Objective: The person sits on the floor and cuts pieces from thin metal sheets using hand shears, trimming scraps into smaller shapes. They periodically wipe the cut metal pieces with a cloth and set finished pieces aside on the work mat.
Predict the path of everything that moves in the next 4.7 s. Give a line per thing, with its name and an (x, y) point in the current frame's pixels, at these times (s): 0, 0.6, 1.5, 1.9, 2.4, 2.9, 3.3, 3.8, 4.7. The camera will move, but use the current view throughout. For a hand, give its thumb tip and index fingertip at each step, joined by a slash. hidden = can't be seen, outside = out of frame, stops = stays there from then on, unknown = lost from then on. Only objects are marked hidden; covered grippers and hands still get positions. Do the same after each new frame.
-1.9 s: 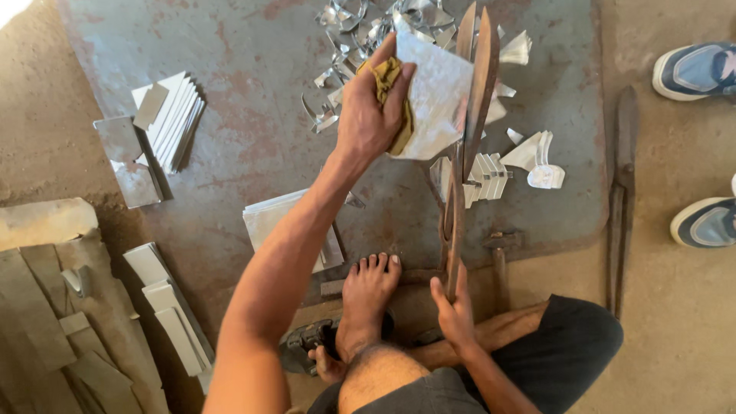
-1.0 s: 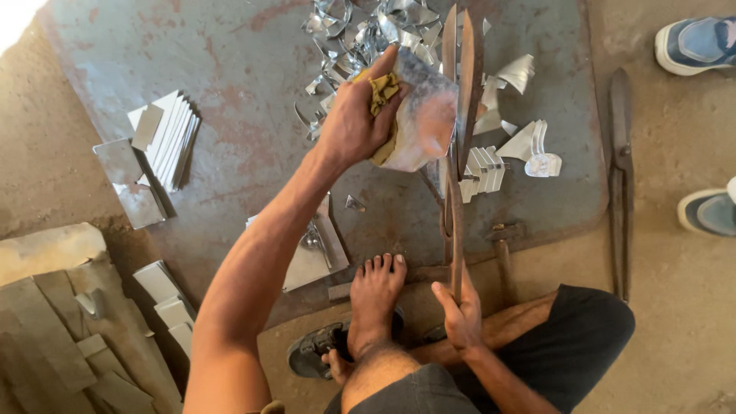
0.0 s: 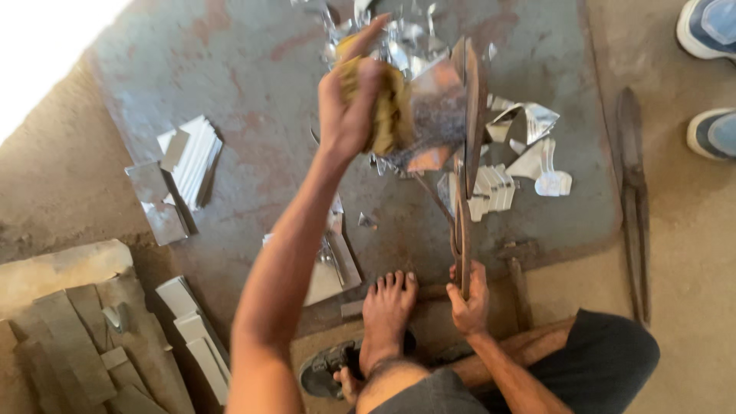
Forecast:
shiny metal sheet with rounded, notched outline: (428, 113) (421, 112) (417, 149) (417, 154) (414, 143) (408, 130) (396, 124) (405, 133) (416, 139)
yellow cloth: (382, 103) (305, 118) (390, 192) (389, 196) (374, 157) (378, 280) (331, 307) (382, 174) (386, 172)
large rusty shears with support rod: (465, 170) (468, 174) (459, 188) (460, 189) (459, 187) (458, 184) (446, 182) (445, 184) (460, 191)
left hand: (372, 77)/(375, 36) (270, 111)/(292, 94) (417, 169)/(386, 146) (416, 172)/(385, 148) (412, 156)/(384, 114) (395, 281)/(391, 267) (345, 306)/(341, 290) (400, 151)/(355, 131) (414, 156)/(377, 119)
right hand: (450, 284)/(458, 264) (452, 283)/(459, 266) (444, 299)/(443, 280) (450, 311)/(445, 293) (449, 298)/(463, 267) (450, 291)/(462, 263) (444, 288)/(452, 266) (439, 290)/(452, 269) (450, 303)/(463, 275)

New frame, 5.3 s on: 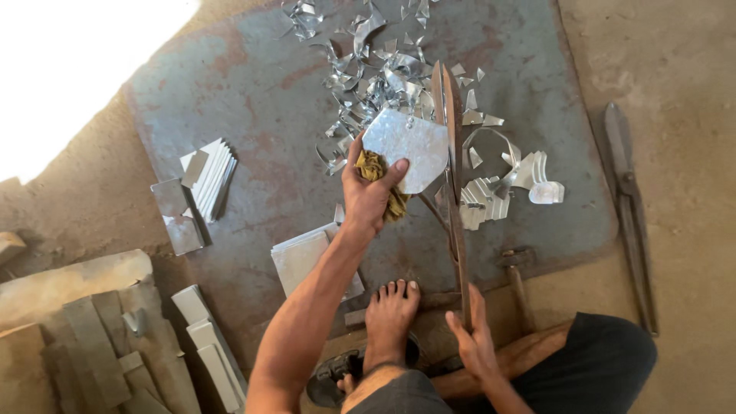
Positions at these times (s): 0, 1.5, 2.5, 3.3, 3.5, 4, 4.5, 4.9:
shiny metal sheet with rounded, notched outline: (407, 149) (410, 105) (434, 115) (446, 112) (448, 115) (441, 120) (444, 137) (445, 139)
yellow cloth: (377, 175) (393, 151) (401, 144) (406, 126) (407, 127) (406, 139) (407, 157) (407, 158)
large rusty shears with support rod: (454, 200) (460, 195) (465, 196) (466, 210) (466, 208) (461, 199) (459, 204) (461, 210)
curled metal offcut strip: hidden hidden hidden (484, 104) (486, 101) (478, 109) (480, 126) (482, 127)
left hand: (405, 163)/(371, 130) (412, 134)/(364, 107) (433, 137)/(399, 87) (440, 137)/(420, 80) (439, 138)/(418, 84) (437, 138)/(408, 83) (436, 160)/(416, 105) (437, 162)/(414, 112)
right hand: (453, 313)/(464, 286) (449, 306)/(465, 278) (457, 343)/(444, 330) (449, 312)/(461, 285) (455, 304)/(460, 281) (454, 334)/(460, 303) (449, 320)/(463, 287) (452, 324)/(463, 289)

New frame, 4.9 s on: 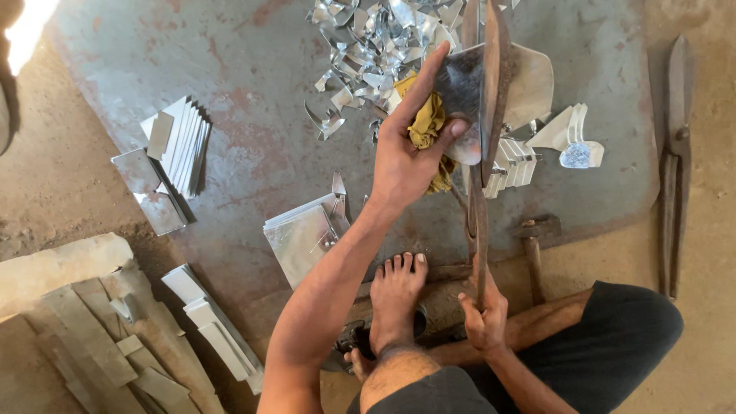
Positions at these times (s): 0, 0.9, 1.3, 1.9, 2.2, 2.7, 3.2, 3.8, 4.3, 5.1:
shiny metal sheet with rounded, notched outline: (478, 99) (475, 83) (481, 104) (477, 111) (478, 97) (483, 88) (503, 79) (504, 110) (494, 118) (480, 132)
yellow cloth: (425, 124) (390, 51) (467, 48) (462, 58) (426, 103) (428, 90) (440, 80) (435, 100) (431, 106) (424, 116)
large rusty shears with support rod: (480, 170) (483, 167) (483, 173) (481, 175) (482, 176) (485, 169) (491, 163) (499, 161) (493, 155) (483, 165)
curled metal offcut strip: (531, 83) (535, 63) (526, 84) (523, 88) (681, 105) outside outside outside outside outside
left hand: (464, 129)/(438, 61) (440, 42)/(406, 14) (492, 55)/(470, 61) (478, 74)/(455, 77) (442, 79)/(463, 89) (445, 70)/(461, 86) (453, 59)/(470, 79) (445, 75)/(464, 90) (442, 82)/(457, 91) (442, 89)/(443, 102)
right hand: (465, 295)/(478, 259) (469, 290)/(480, 252) (468, 313)/(470, 279) (474, 277)/(489, 243) (494, 270)/(488, 239) (494, 263)/(488, 233) (502, 260)/(492, 234) (468, 263)/(482, 232) (469, 247)/(469, 228) (461, 262)/(472, 231)

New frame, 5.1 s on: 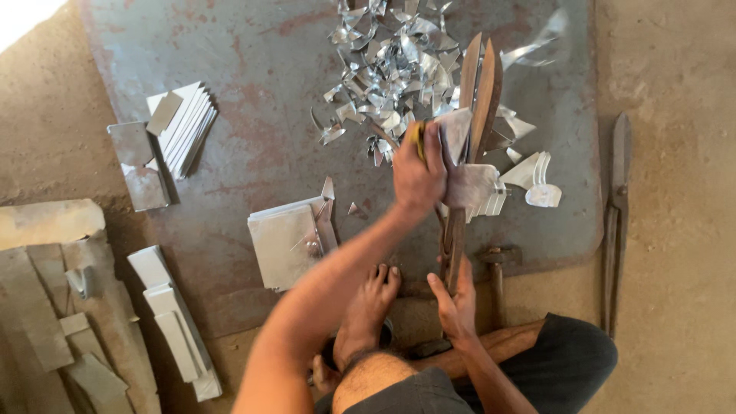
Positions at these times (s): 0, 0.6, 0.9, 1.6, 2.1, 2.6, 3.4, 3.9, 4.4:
shiny metal sheet with rounded, notched outline: (462, 163) (457, 183) (458, 183) (426, 166) (414, 134) (392, 244) (549, 240) stops
yellow cloth: (419, 138) (418, 151) (419, 151) (434, 122) (450, 99) (352, 226) (311, 300) (297, 296) hidden
large rusty shears with support rod: (462, 190) (466, 201) (463, 197) (463, 187) (462, 175) (454, 187) stops
curled metal offcut strip: (538, 44) (586, 78) (583, 75) (598, 168) (564, 144) (511, 151) (511, 151) (483, 128) (466, 93)
left hand: (437, 116)/(436, 129) (432, 144)/(420, 151) (434, 144)/(417, 151) (439, 124)/(423, 122) (457, 112)/(467, 70) (370, 214)/(361, 219) (327, 297)/(321, 293) (347, 287)/(341, 273) (371, 267)/(367, 259)
right hand: (431, 281)/(444, 253) (450, 334)/(433, 312) (429, 323)/(422, 300) (429, 317)/(433, 288) (433, 299)/(462, 268) (427, 274)/(429, 251) (587, 215)/(603, 206) (484, 132)/(501, 139) (463, 95)/(474, 90)

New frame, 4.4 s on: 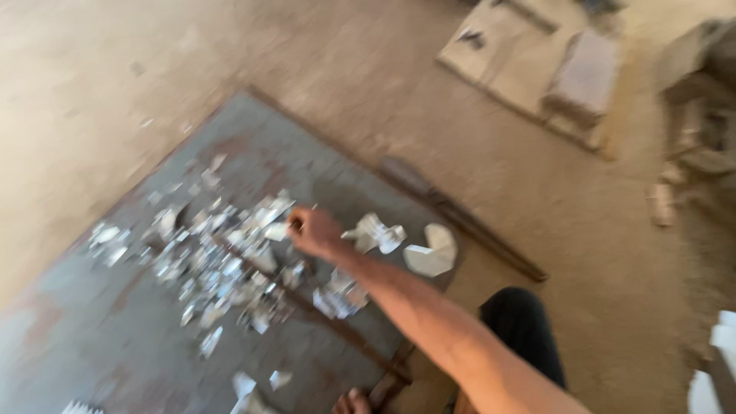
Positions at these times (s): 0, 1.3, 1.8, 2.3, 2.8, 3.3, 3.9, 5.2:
shiny metal sheet with rounded, notched outline: (431, 254) (431, 254) (431, 254) (431, 254) (431, 254) (431, 254) (431, 254) (390, 230)
bunch of fan-shaped and oval metal pieces: (377, 235) (386, 216) (467, 162) stops
stack of small angular metal pieces: (342, 296) (342, 296) (342, 296) (342, 296) (342, 296) (342, 296) (342, 289) (501, 203)
curled metal offcut strip: (276, 228) (255, 198) stops
left hand: (354, 400)/(347, 395) (348, 401)/(338, 411) (351, 413)/outside (352, 408)/(345, 400) stops
right hand: (282, 228)/(288, 217) (399, 215)/(397, 206) (481, 160)/(497, 153) (333, 231)/(335, 233) (307, 236)/(302, 234) (343, 260)/(361, 224) (337, 301)/(336, 281) (389, 208)/(389, 196)

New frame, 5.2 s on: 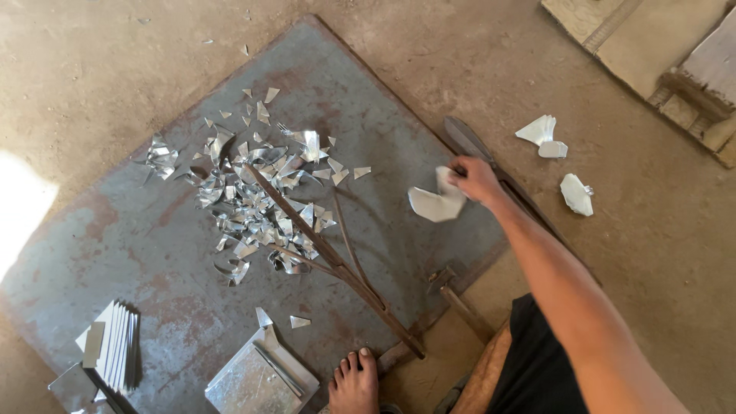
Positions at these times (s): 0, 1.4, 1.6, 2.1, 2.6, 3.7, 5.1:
shiny metal sheet with rounded, notched outline: (438, 200) (431, 186) stops
yellow cloth: hidden outside outside outside (260, 405) (233, 387) hidden
square metal sheet: (253, 383) (253, 383) (253, 383) (253, 383) (252, 366) (246, 327) hidden
stack of square metal sheets: (262, 378) (262, 378) (262, 378) (262, 378) (259, 364) (251, 302) hidden
small triangular metal scrap: (299, 322) (299, 322) (296, 318) (290, 309) hidden hidden hidden
left hand: (364, 358)/(359, 355) (272, 404)/(238, 407) (274, 408)/(242, 410) outside (289, 393)/(229, 393) (239, 391)/(206, 364) unknown
right hand: (441, 177)/(444, 163) (288, 305)/(273, 292) (277, 327)/(258, 317) (309, 323)/(299, 308) (310, 355)/(304, 328) (273, 320)/(275, 319) (422, 303)/(422, 293)

